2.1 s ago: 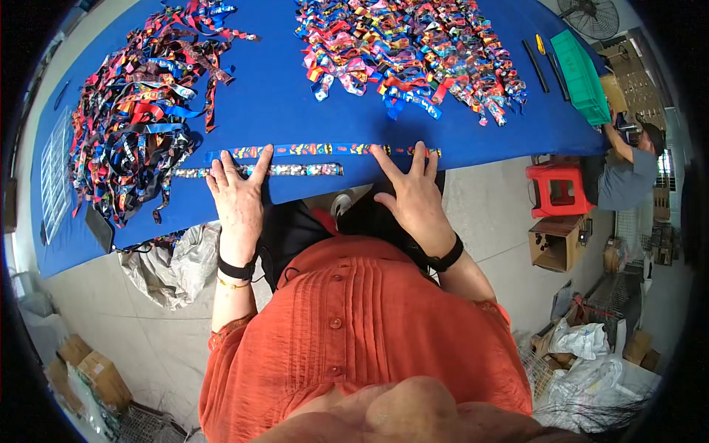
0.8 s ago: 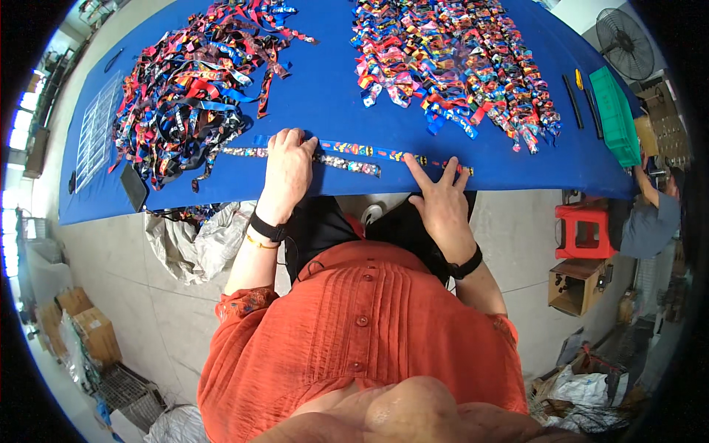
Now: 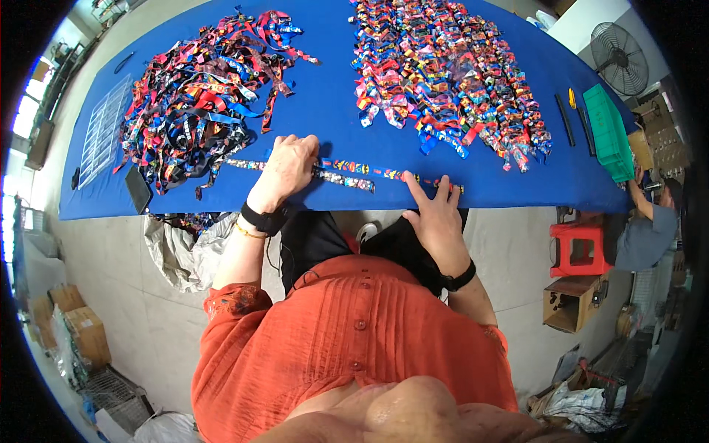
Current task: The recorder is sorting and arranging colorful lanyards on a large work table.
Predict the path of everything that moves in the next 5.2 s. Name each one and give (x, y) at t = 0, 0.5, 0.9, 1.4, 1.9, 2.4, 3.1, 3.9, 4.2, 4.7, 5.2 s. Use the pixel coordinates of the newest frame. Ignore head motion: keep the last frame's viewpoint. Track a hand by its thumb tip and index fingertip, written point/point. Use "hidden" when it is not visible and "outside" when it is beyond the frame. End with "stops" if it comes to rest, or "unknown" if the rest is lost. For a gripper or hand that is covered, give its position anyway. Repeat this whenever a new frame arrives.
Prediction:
blue lanyard strap with colorful cartoon print: (366, 169) (359, 186) (366, 179) (366, 177) (362, 183) (355, 176) (356, 174) (364, 163) (367, 159) (366, 173) (350, 141)
left hand: (307, 156)/(310, 155) (350, 181)/(346, 176) (360, 181)/(359, 169) (358, 178)/(363, 170) (360, 182)/(362, 179) (335, 160)/(337, 154) (335, 171)/(330, 169) (354, 174)/(349, 173) (355, 178)/(352, 174) (362, 176)/(358, 173) (316, 128)/(316, 124)
right hand: (412, 213)/(410, 173) (374, 188)/(369, 170) (374, 184)/(375, 180) (372, 178)/(373, 174) (368, 177)/(368, 165) (372, 188)/(363, 165) (374, 171)/(369, 158) (376, 144)/(376, 134) (377, 144)/(377, 142) (376, 145)/(376, 135) (401, 130)/(411, 116)

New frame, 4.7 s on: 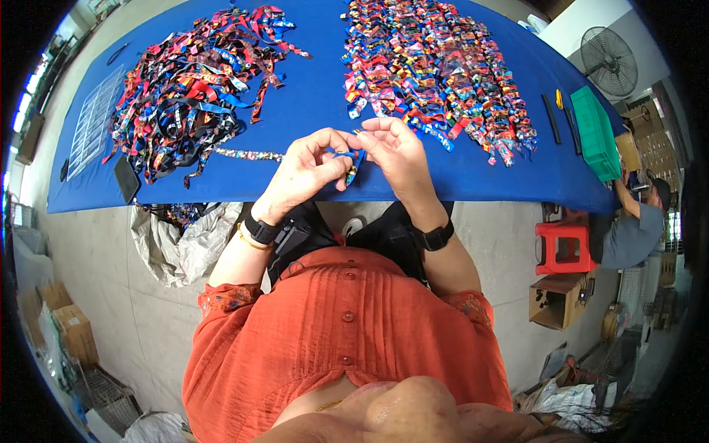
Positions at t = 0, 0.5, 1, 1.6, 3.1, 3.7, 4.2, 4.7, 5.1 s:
blue lanyard strap with colorful cartoon print: (354, 163) (339, 131) (347, 144) (354, 143) (356, 154) (358, 156) (351, 134) (350, 145) (350, 154)
left hand: (350, 164)/(347, 160) (307, 117)/(307, 113) (311, 115)/(314, 113) (330, 107)/(335, 103) (337, 114)/(344, 120) (334, 114)/(343, 121) (324, 104)/(333, 109) (322, 111)/(334, 122) (330, 116)/(340, 127)
right hand: (365, 135)/(365, 126) (390, 121)/(400, 108) (384, 129)/(394, 115) (381, 125)/(389, 109) (375, 133)/(380, 116) (379, 134)/(382, 123) (384, 128)/(386, 119) (380, 131)/(383, 120) (375, 137)/(381, 125)

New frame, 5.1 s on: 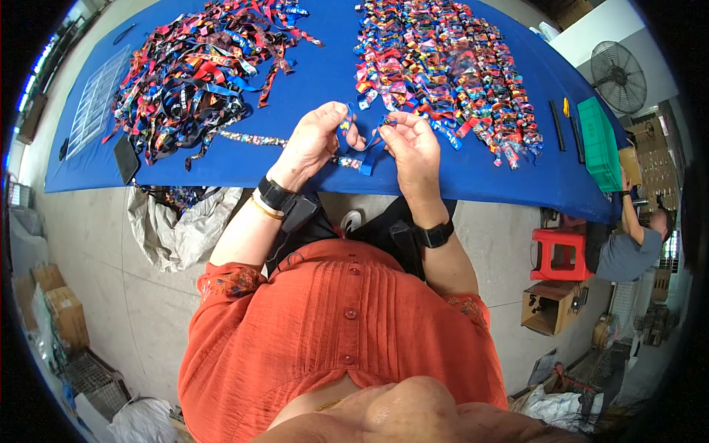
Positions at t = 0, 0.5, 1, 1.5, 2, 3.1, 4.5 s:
blue lanyard strap with colorful cartoon print: (358, 144) (367, 144) (366, 160) (366, 159) (361, 141) (362, 154) (361, 152)
left hand: (340, 105)/(350, 116) (358, 110)/(366, 117) (367, 128)/(362, 138) (367, 132)/(360, 144) (350, 117)/(352, 123) (350, 128)/(349, 133) (353, 139)/(356, 136)
right hand: (384, 128)/(390, 117) (384, 124)/(392, 111) (376, 137)/(375, 115) (377, 137)/(373, 130) (385, 118)/(385, 109) (383, 133)/(383, 121) (370, 147)/(380, 129)

